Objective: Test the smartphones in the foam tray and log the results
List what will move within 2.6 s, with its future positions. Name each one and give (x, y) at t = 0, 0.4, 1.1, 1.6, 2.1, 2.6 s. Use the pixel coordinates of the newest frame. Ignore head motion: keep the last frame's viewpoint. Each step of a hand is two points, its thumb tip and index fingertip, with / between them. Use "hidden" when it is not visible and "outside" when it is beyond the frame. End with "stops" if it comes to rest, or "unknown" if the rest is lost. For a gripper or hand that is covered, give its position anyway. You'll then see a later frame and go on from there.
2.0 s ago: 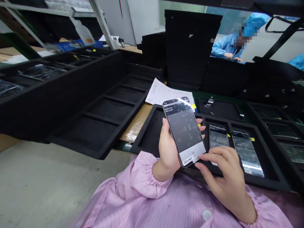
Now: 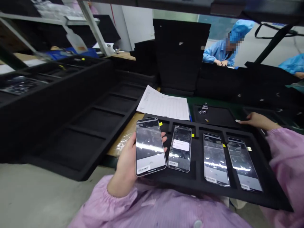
smartphone with yellow tab: (150, 146) (151, 143) (157, 139) stops
small metal USB test plug: (207, 120) (207, 120) (207, 120) (207, 120) (241, 106) (288, 178)
left hand: (141, 131)/(157, 130) (145, 124)/(155, 126) (214, 161)/(207, 137) (239, 155)/(236, 139) (242, 145)/(237, 134) (254, 146)/(243, 133)
right hand: (241, 106)/(247, 116) (245, 155)/(242, 144) (240, 121)/(239, 123) (212, 117)/(214, 117) (237, 107)/(238, 109) (296, 184)/(291, 178)

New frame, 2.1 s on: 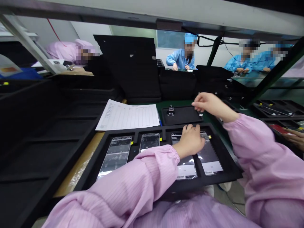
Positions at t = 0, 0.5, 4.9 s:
small metal USB test plug: (193, 104) (232, 155) hidden
left hand: (202, 137)/(199, 129) (210, 136)/(202, 126) (93, 170)/(98, 167)
right hand: (192, 106)/(192, 107) (236, 158)/(235, 153) (191, 160)/(189, 169)

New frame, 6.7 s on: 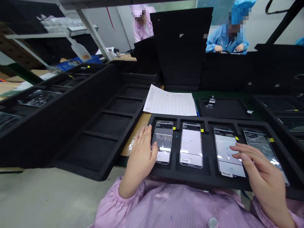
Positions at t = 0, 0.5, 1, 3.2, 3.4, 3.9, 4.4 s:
left hand: (154, 142)/(151, 126) (183, 152)/(189, 138) (158, 143)/(166, 126) (158, 157)/(167, 152) (157, 166)/(170, 157) (159, 172)/(171, 161) (162, 158)/(179, 147)
right hand: (241, 157)/(234, 160) (229, 153)/(227, 147) (280, 168)/(268, 161) (251, 170)/(243, 156) (233, 186)/(220, 170) (264, 184)/(250, 175) outside/(286, 171)

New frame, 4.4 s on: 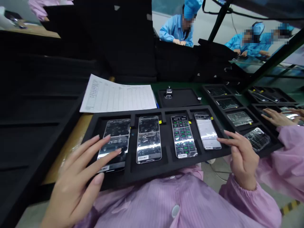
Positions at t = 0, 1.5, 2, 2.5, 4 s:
right hand: (228, 147)/(218, 142) (237, 142)/(232, 135) unknown

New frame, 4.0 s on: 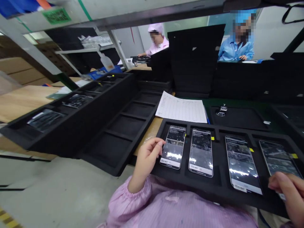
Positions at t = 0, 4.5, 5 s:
empty black foam tray: (124, 127) (133, 65) (139, 66)
left hand: (161, 142)/(165, 144) (152, 65)/(149, 67) (166, 79)/(164, 76)

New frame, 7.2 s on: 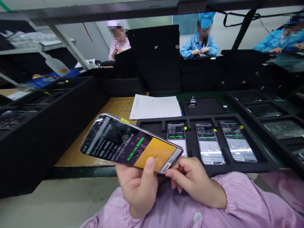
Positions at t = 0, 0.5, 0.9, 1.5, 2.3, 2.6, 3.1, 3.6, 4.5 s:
smartphone with yellow tab: (132, 146) (144, 142) (143, 142) (154, 150) stops
smartphone with yellow tab: (177, 137) (177, 137) (177, 137) (180, 141) (183, 132) (171, 131) (182, 136) stops
smartphone with yellow tab: (209, 143) (209, 143) (209, 143) (209, 143) (209, 143) (209, 143) (209, 143) (221, 126) (208, 140)
small metal USB test plug: hidden hidden (204, 149) (205, 155) (212, 154) (216, 154) (249, 145) (232, 155) (288, 142)
left hand: (150, 154)/(135, 146) (155, 151)/(140, 137) (144, 142)/(138, 128) (181, 142)/(167, 127) (190, 143)/(174, 132) (176, 135)/(167, 124) (211, 149)/(201, 129) (226, 130)/(217, 119) (211, 137)/(200, 117)
right hand: (163, 175)/(172, 184) (168, 171)/(175, 179) (203, 152)/(204, 162) (207, 155)/(209, 166) (197, 163)/(198, 170) (218, 156)/(219, 168) (253, 143)/(247, 153) (239, 158)/(238, 172) (290, 141)/(278, 148)

